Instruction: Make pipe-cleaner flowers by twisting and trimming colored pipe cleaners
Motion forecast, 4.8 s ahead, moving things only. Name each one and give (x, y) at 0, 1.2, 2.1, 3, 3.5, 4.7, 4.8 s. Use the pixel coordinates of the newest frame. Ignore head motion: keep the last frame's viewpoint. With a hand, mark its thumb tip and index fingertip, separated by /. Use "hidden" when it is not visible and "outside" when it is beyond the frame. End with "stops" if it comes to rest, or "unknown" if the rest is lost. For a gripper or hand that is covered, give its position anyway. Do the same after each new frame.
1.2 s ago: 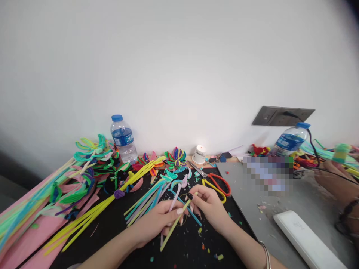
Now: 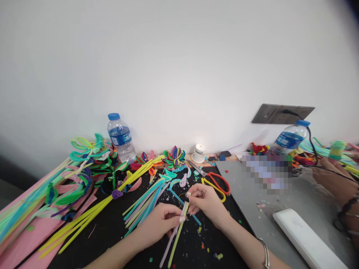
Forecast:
pale yellow-green pipe cleaner: (179, 232) (169, 240) (169, 242) (179, 206) (196, 184) (179, 209) (177, 206)
lavender pipe cleaner: (174, 232) (173, 237) (171, 240) (167, 217) (173, 193) (179, 211) (179, 211)
left hand: (187, 218)/(184, 225) (185, 224)/(183, 240) (188, 228)/(185, 240) (177, 199)/(178, 207) (155, 184)/(150, 173) (184, 211)/(182, 221) (182, 206)/(180, 214)
right hand: (186, 198)/(189, 196) (182, 209)/(193, 218) (182, 214)/(191, 225) (193, 187)/(197, 195) (217, 174)/(217, 184) (190, 196)/(183, 202) (193, 193)/(184, 204)

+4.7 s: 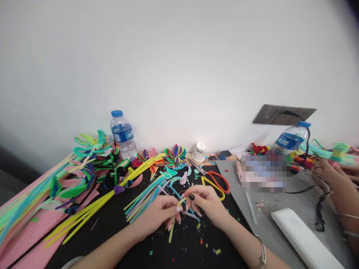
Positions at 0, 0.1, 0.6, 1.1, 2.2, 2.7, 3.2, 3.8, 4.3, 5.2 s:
pale yellow-green pipe cleaner: (179, 205) (178, 202) (171, 204) (173, 211) (176, 211) (179, 205) (175, 195) (177, 195) stops
left hand: (184, 207)/(181, 217) (182, 202)/(180, 210) (176, 192)/(173, 198) (176, 198)/(175, 193) (178, 198)/(177, 197) (179, 201)/(181, 197) (177, 198)/(178, 194) (177, 199)/(178, 193) (178, 200)/(179, 193) (177, 200)/(177, 196)
right hand: (190, 193)/(184, 199) (193, 190)/(184, 200) (182, 204)/(186, 206) (177, 224)/(177, 214) (177, 221)/(181, 232) (181, 205)/(187, 218) (187, 197)/(186, 200) (187, 192)/(190, 195) (187, 193)/(192, 198) (187, 191)/(190, 195)

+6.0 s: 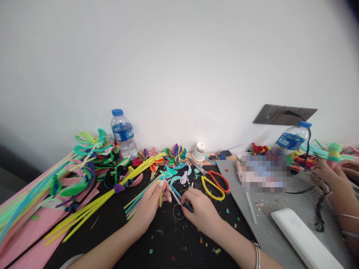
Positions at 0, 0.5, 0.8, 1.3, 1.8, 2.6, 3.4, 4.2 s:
pale yellow-green pipe cleaner: (161, 199) (156, 183) (156, 184) (153, 181) hidden hidden hidden hidden
lavender pipe cleaner: (177, 200) (176, 192) (176, 194) (174, 199) (177, 205) (181, 221) (182, 199) (181, 197)
left hand: (164, 180)/(169, 190) (155, 176)/(164, 170) (153, 176)/(161, 168) (170, 191)/(179, 188) (177, 200)/(173, 217) (181, 223)/(181, 232) (177, 204)/(181, 206) (172, 200)/(171, 207)
right hand: (186, 207)/(183, 206) (187, 198)/(185, 200) (187, 200)/(184, 202) (184, 204)/(181, 206) (185, 196)/(189, 198) (181, 204)/(184, 206) (192, 187)/(195, 192) (192, 187)/(195, 192)

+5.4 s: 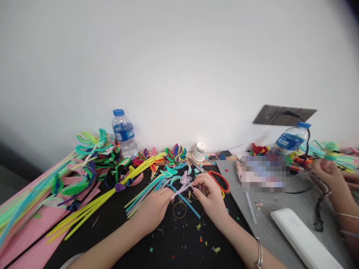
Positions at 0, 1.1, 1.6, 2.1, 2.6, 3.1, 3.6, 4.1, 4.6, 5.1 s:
pale yellow-green pipe cleaner: hidden hidden hidden hidden hidden hidden hidden hidden (176, 211) (181, 204)
lavender pipe cleaner: (181, 191) (184, 208) (185, 209) (183, 214) (186, 210) (181, 198) (184, 207) (183, 200) (168, 195) (173, 198)
left hand: (169, 196)/(172, 205) (180, 204)/(176, 220) (181, 208)/(176, 220) (183, 213)/(178, 226) (183, 208)/(180, 221) (178, 199)/(177, 211) (182, 210)/(181, 221) (179, 201)/(182, 211) (178, 195)/(180, 193) (171, 190)/(178, 192)
right hand: (194, 187)/(194, 187) (182, 206)/(182, 209) (184, 209)/(187, 213) (180, 212)/(185, 223) (182, 204)/(187, 216) (188, 196)/(187, 190) (185, 207)/(185, 215) (186, 194)/(189, 206) (182, 208)/(182, 203) (183, 199)/(185, 199)

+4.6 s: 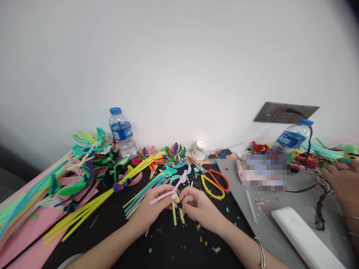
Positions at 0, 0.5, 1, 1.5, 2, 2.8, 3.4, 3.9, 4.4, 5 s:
pale yellow-green pipe cleaner: (175, 211) (180, 204) (180, 208) (180, 207) (179, 204) (173, 187) (177, 195) (176, 192) (180, 195) (180, 195)
lavender pipe cleaner: (167, 195) (172, 198) (175, 202) (176, 209) (176, 204) (171, 191) (176, 194) (175, 191) (179, 194) (178, 194)
left hand: (177, 195)/(179, 192) (170, 190)/(177, 192) (177, 199)/(177, 199) (182, 207)/(179, 207) (179, 202)/(177, 203) (171, 186)/(169, 187) (177, 194)/(175, 193) (174, 191)/(173, 184) (178, 198)/(180, 194) (176, 198)/(179, 194)
right hand: (182, 208)/(181, 202) (182, 199)/(184, 199) (187, 191)/(184, 191) (189, 187)/(186, 189) (190, 185)/(194, 197) (186, 199)/(192, 205) (194, 189)/(201, 201) (190, 187)/(193, 192) (188, 186)/(191, 188) (189, 188)/(187, 187)

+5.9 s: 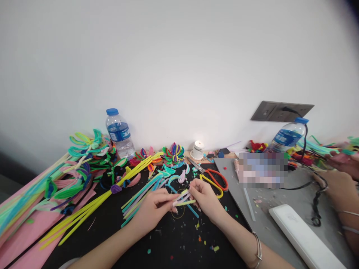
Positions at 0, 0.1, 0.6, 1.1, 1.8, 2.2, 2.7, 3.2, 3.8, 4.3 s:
pale yellow-green pipe cleaner: (182, 199) (182, 198) (180, 195) (180, 193) (180, 194) (178, 212) (180, 213) (179, 215) (181, 216) (173, 237)
lavender pipe cleaner: (180, 200) (180, 199) (179, 195) (178, 193) (177, 195) (178, 210) (179, 214) (180, 215) (181, 217) (171, 239)
left hand: (176, 201)/(182, 198) (175, 199)/(182, 197) (174, 195)/(179, 193) (174, 197)/(178, 191) (172, 199)/(177, 194) (176, 208)/(182, 211) (179, 209)/(178, 229) (174, 211)/(173, 229) (180, 213)/(180, 233) (184, 216)/(178, 238)
right hand: (187, 186)/(192, 192) (187, 187)/(192, 192) (186, 186)/(187, 191) (188, 185)/(189, 189) (185, 188)/(189, 195) (178, 205)/(183, 214) (178, 205)/(184, 209) (181, 202)/(189, 214) (182, 206)/(188, 218) (185, 213)/(191, 223)

